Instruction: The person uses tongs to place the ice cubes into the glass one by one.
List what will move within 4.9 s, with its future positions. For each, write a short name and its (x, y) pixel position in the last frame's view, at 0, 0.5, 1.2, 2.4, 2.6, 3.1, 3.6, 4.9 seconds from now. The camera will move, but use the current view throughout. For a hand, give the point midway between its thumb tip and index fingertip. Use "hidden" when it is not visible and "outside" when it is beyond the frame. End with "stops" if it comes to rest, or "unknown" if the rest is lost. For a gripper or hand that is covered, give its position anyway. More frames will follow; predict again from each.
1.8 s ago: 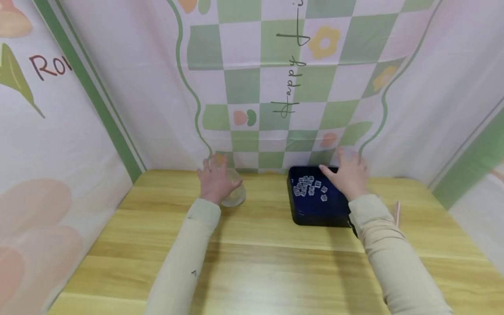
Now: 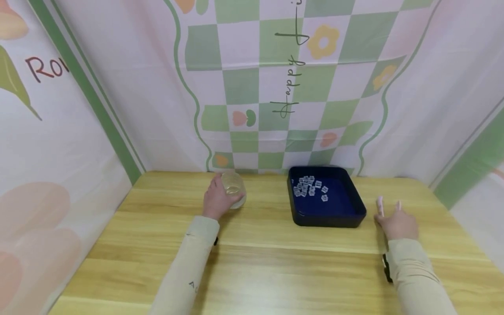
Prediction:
clear glass: (233, 189) (234, 189) (234, 189) (242, 189) (243, 189) (248, 189) (252, 190) (262, 190)
pink-tipped metal tongs: (392, 223) (394, 223) (399, 213) (373, 189) (370, 190) (366, 200) (361, 205) (355, 206)
left hand: (242, 184) (245, 184) (244, 185) (251, 182) (253, 182) (258, 183) (262, 184) (272, 185)
right hand: (396, 214) (398, 219) (401, 208) (371, 187) (365, 190) (362, 202) (359, 206) (352, 207)

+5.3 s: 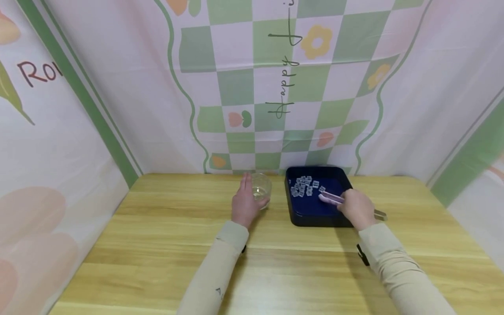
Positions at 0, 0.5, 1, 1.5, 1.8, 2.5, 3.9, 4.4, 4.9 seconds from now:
pink-tipped metal tongs: (352, 206) (354, 199) (335, 190) (303, 189) (296, 190) (292, 192) (334, 186) (347, 194) (349, 199)
clear ice cube: (321, 196) (321, 188) (300, 180) (272, 181) (264, 183) (261, 187) hidden hidden hidden
right hand: (351, 206) (351, 197) (332, 188) (301, 188) (295, 187) (290, 191) (333, 185) (347, 194) (351, 200)

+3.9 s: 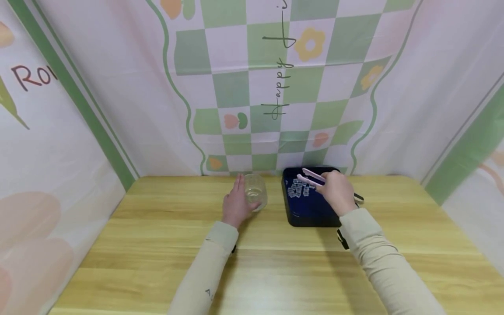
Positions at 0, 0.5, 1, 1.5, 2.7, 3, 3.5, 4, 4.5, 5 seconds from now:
pink-tipped metal tongs: (330, 186) (343, 194) (345, 198) (345, 199) (348, 195) (344, 190) (334, 184) (317, 183) (301, 187) (293, 191)
clear ice cube: (318, 189) (318, 189) (318, 189) (318, 189) (320, 183) (315, 177) (302, 172) (285, 171) (268, 177) (261, 184)
right hand: (328, 185) (343, 193) (347, 200) (345, 199) (347, 192) (344, 186) (333, 181) (317, 179) (299, 185) (292, 190)

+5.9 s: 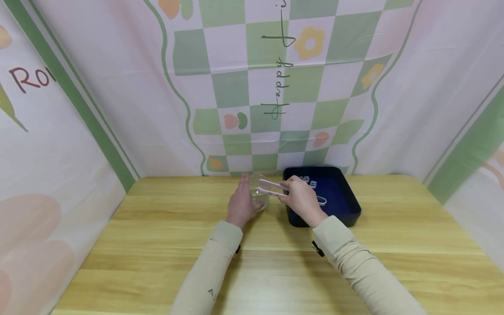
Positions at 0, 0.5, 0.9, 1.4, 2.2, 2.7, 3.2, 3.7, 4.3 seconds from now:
pink-tipped metal tongs: (292, 192) (302, 188) (320, 184) (335, 192) (338, 199) (335, 199) (334, 200) (336, 199) (339, 196)
right hand: (291, 191) (300, 187) (319, 183) (334, 190) (338, 198) (334, 198) (333, 199) (335, 198) (338, 195)

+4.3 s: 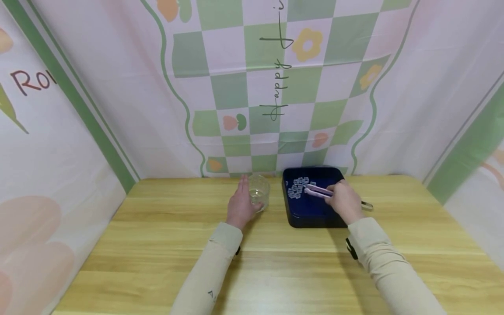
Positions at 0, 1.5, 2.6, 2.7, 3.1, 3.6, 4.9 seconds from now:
pink-tipped metal tongs: (338, 197) (295, 188) (283, 193) (284, 193) (291, 189) (313, 184) (335, 198)
clear ice cube: (306, 189) (261, 181) hidden hidden hidden hidden hidden
right hand: (338, 196) (293, 187) (283, 192) (283, 192) (290, 188) (312, 181) (335, 195)

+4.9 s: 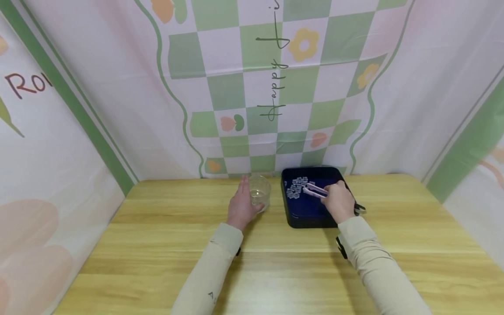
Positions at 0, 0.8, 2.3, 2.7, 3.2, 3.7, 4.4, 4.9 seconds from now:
pink-tipped metal tongs: (334, 198) (334, 200) (335, 195) (331, 190) (319, 183) (303, 185) (294, 191) (293, 193)
clear ice cube: (306, 190) (307, 190) (305, 185) (301, 178) (287, 171) (270, 176) (261, 183) (262, 185)
right hand: (334, 195) (335, 198) (335, 194) (331, 186) (319, 180) (301, 183) (292, 190) (292, 191)

